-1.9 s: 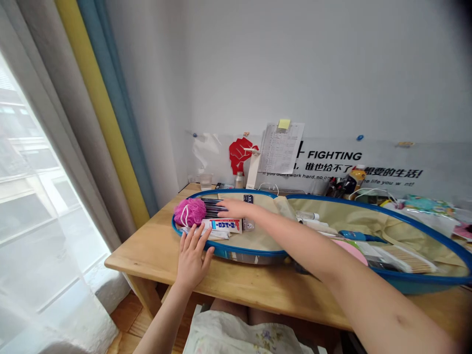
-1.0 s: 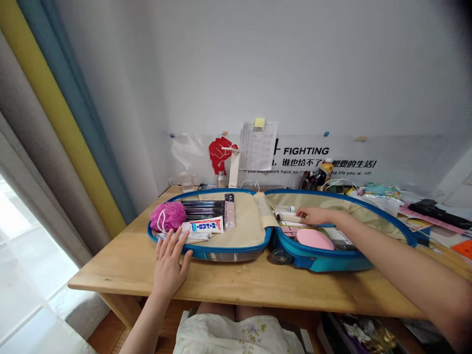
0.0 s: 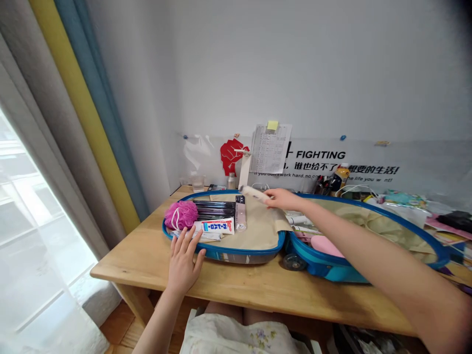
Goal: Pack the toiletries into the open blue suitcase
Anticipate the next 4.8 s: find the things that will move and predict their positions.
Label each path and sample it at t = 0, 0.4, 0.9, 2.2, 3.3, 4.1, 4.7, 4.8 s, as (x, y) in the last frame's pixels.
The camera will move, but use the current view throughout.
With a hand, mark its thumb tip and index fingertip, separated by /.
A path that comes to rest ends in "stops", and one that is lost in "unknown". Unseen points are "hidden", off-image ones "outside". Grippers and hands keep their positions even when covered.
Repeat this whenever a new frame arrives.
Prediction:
cream cosmetic tube: (256, 194) (213, 214) (211, 215) stops
small white tube: hidden (297, 220) (297, 220) (297, 220) (298, 211) (208, 212) stops
right hand: (266, 203)/(260, 200) (222, 217)/(219, 213) (219, 214)/(217, 216) (278, 198)/(275, 199) (297, 216)/(298, 215) (215, 212)/(207, 208) (273, 194)/(270, 196) (290, 207)/(285, 207)

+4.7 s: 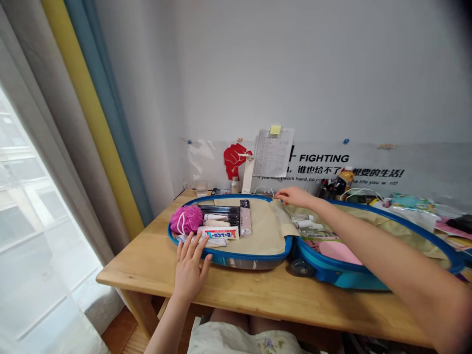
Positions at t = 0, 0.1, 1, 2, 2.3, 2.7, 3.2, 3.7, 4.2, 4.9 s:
small white tube: (302, 223) (302, 223) (248, 201) (218, 213) stops
white mini toothpaste tube: (313, 227) (313, 227) (313, 227) (313, 227) (313, 227) (302, 211) (220, 230) (208, 233) stops
right hand: (278, 197)/(274, 200) (295, 211)/(290, 211) (252, 205)/(251, 201) (281, 190)/(277, 192) unknown

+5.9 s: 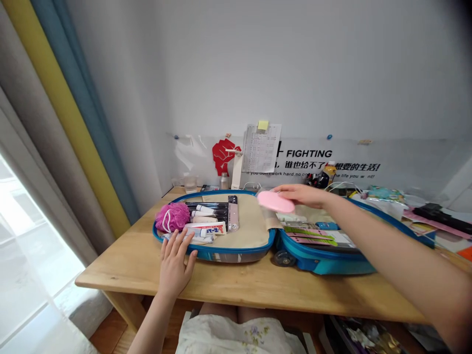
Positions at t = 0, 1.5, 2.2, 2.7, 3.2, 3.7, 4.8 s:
pink oval case: (276, 202) (227, 237) stops
slim green packet: (304, 234) (302, 231) (291, 204) (227, 229) stops
slim pink and green packet: (310, 240) (310, 240) (310, 240) (310, 240) (310, 239) (310, 239) (253, 214)
right hand: (277, 195)/(270, 195) (299, 224)/(297, 218) (300, 208)/(303, 210) (240, 224)/(235, 225) unknown

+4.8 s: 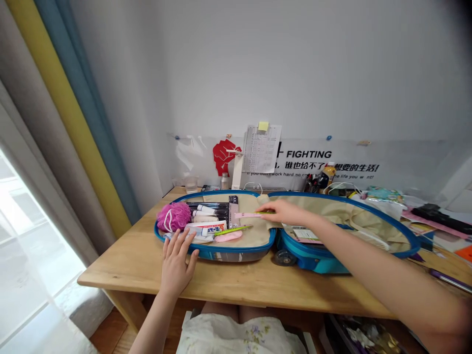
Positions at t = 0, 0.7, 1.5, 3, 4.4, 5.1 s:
slim pink and green packet: (254, 213) (230, 232) (231, 227) stops
flat green-tipped packet: (305, 234) (307, 235) (308, 235) (228, 232) (235, 229) (235, 229)
long white box: (334, 237) (334, 237) (334, 237) (334, 237) (267, 185) (196, 197)
right hand: (260, 216)/(256, 215) (236, 230)/(229, 232) (324, 247)/(316, 242) (239, 230)/(232, 230) (282, 195)/(276, 182) (207, 203)/(204, 192)

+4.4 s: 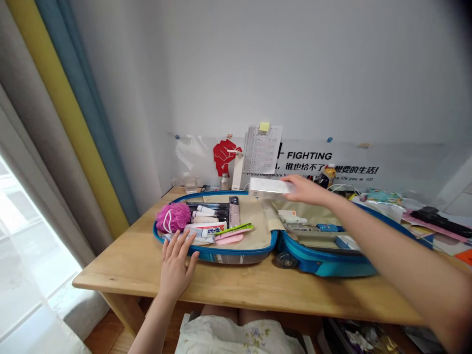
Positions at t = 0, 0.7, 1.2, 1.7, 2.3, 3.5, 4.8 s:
long white box: (270, 186) (196, 197) (202, 198) stops
black cylindrical bottle: hidden (324, 249) hidden hidden (218, 226) (210, 239) (210, 239)
white spray bottle: (294, 219) (294, 219) (294, 219) (294, 219) (294, 219) (291, 219) (269, 183)
left hand: (193, 250)/(195, 232) (194, 250)/(195, 233) (193, 250)/(194, 232) (193, 250)/(194, 233) (200, 253)/(184, 231) (218, 254)/(207, 228) (216, 252)/(205, 229)
right hand: (284, 196)/(278, 183) (207, 203)/(204, 192) (278, 199)/(276, 200) unknown

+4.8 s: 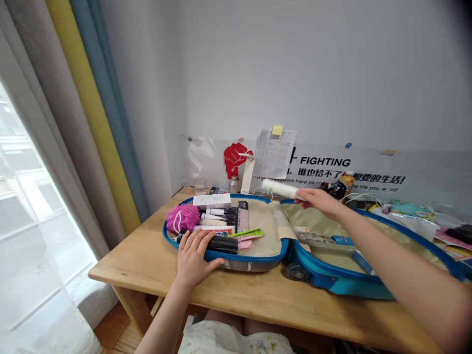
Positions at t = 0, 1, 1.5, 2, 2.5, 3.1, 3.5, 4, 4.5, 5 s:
white spray bottle: (281, 189) (211, 228) (206, 229) (207, 230) (207, 228) (230, 213) (228, 224) (204, 227) (210, 230) (218, 231)
right hand: (296, 192)/(290, 197) (222, 228)/(210, 226) (209, 229)/(198, 225) (212, 230)/(198, 226) (213, 232)/(200, 225) (235, 217)/(228, 210) (208, 230)/(209, 220) (207, 231)/(200, 226) (214, 231)/(202, 227) (291, 211)/(282, 209)

